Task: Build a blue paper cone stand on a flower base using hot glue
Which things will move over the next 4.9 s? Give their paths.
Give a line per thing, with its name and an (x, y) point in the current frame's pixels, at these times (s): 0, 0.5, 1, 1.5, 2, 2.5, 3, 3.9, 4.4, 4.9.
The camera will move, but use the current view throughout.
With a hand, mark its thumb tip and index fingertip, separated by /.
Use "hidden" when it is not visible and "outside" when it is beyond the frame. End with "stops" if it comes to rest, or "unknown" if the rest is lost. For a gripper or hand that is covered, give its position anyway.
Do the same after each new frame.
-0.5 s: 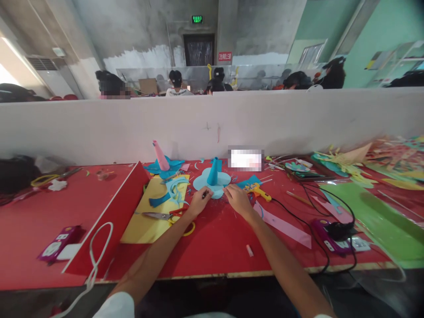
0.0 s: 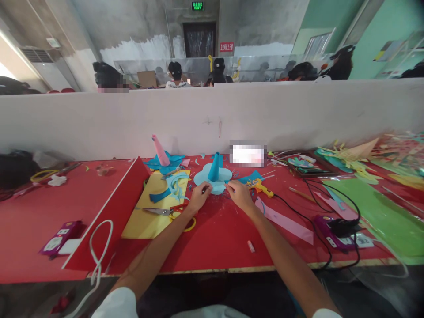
left hand: (212, 186)/(211, 190) (212, 187)/(212, 189) (212, 186)/(211, 188) (211, 185)/(209, 187) (212, 186)/(212, 185) (213, 186)/(215, 182) (215, 191)/(218, 192) (211, 186)/(211, 188) stops

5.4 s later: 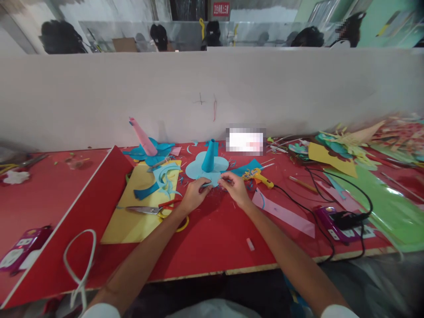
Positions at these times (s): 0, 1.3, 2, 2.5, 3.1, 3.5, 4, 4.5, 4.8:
light blue paper strip: (214, 183) (198, 178) (210, 180) (202, 179) (201, 182) (213, 180) (214, 178) (210, 170) (209, 175)
left hand: (211, 186)/(212, 185) (198, 181)/(195, 179) (204, 181)/(206, 177) (199, 177)/(200, 173) (195, 176)/(199, 174) (204, 181)/(207, 179) (209, 184)/(207, 180) (211, 185)/(206, 180) (209, 183)/(202, 175)
right hand: (219, 179)/(220, 179) (237, 168)/(237, 162) (216, 182)/(217, 168) (215, 192)/(213, 191) (236, 187)/(234, 181) (224, 183)/(219, 182) (212, 193)/(205, 179) (212, 191)/(207, 176) (207, 200)/(203, 179)

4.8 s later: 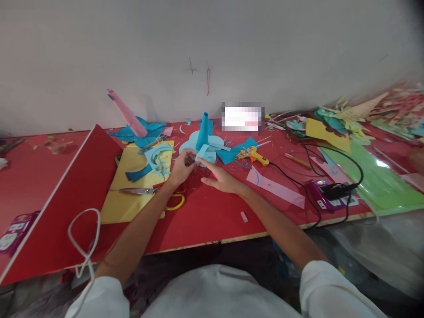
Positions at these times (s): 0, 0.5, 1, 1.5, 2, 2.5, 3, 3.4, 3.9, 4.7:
yellow hot glue gun: (257, 155) (257, 155) (257, 155) (257, 155) (257, 155) (255, 155) (258, 145) (240, 154) stops
light blue paper strip: (202, 154) (206, 157) (199, 156) (209, 160) (208, 159) (212, 160) (214, 163) (215, 162) (215, 163) (211, 162)
left hand: (202, 162)/(195, 155) (206, 169)/(203, 169) (190, 155)/(193, 153) (204, 163)/(205, 158) (202, 160)/(200, 163) (206, 162)/(202, 166) (209, 166)/(205, 170) (207, 165)/(204, 169) stops
right hand: (201, 179)/(196, 158) (212, 160)/(214, 151) (221, 154)/(224, 153) (217, 157)/(220, 154) (231, 147)/(232, 149) (249, 160)/(260, 155) (253, 150)/(258, 146) (238, 161)/(241, 154) (238, 161)/(237, 158) (239, 161)/(238, 158)

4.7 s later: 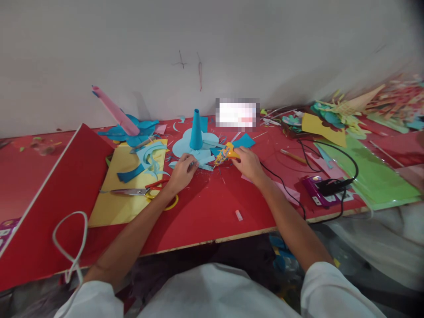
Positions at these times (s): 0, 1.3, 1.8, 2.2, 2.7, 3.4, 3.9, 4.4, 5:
yellow hot glue gun: (231, 153) (246, 158) stops
light blue paper strip: (205, 161) (212, 166) (199, 151) (213, 162) (212, 161) (214, 162) (214, 162) (215, 165) (215, 165)
light blue paper strip: (205, 167) hidden hidden hidden (224, 155) (220, 158) hidden hidden hidden
left hand: (198, 163)/(197, 166) (203, 167)/(201, 172) (194, 158)/(194, 163) (206, 166)/(205, 171) (208, 168)/(206, 173) (209, 169)/(205, 170) (209, 169)/(207, 160) (212, 171)/(209, 168) (212, 173)/(208, 175)
right hand: (234, 158)/(232, 156) (218, 165)/(215, 157) (207, 168)/(200, 177) (212, 163)/(209, 168) (218, 158)/(219, 166) (214, 163)/(213, 171) (212, 167)/(210, 161) (215, 161)/(217, 167) (217, 159)/(222, 167)

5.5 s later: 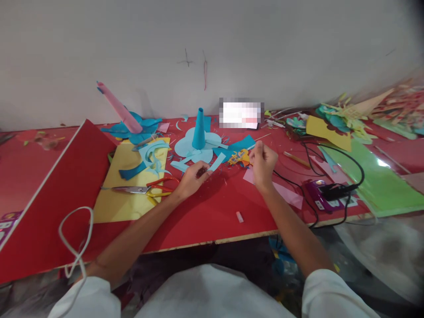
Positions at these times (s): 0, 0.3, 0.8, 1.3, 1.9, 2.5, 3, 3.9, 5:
right hand: (260, 142)/(252, 158) (232, 153)/(228, 153) (239, 149)/(238, 158) (219, 162)/(227, 169) (245, 145)/(244, 161) (222, 160)/(231, 169) (260, 139)/(256, 155) (255, 142)/(254, 160) (244, 149)/(239, 157)

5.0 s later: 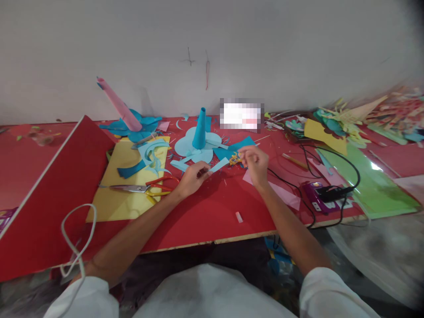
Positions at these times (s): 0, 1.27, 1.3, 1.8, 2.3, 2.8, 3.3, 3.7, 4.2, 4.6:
right hand: (245, 149)/(240, 158) (220, 163)/(223, 166) (219, 164)/(222, 166) (222, 162)/(225, 165) (224, 159)/(227, 163) (225, 159)/(228, 163) (228, 157)/(229, 161) (229, 156)/(232, 158) (232, 155)/(233, 159) (228, 159)/(231, 158)

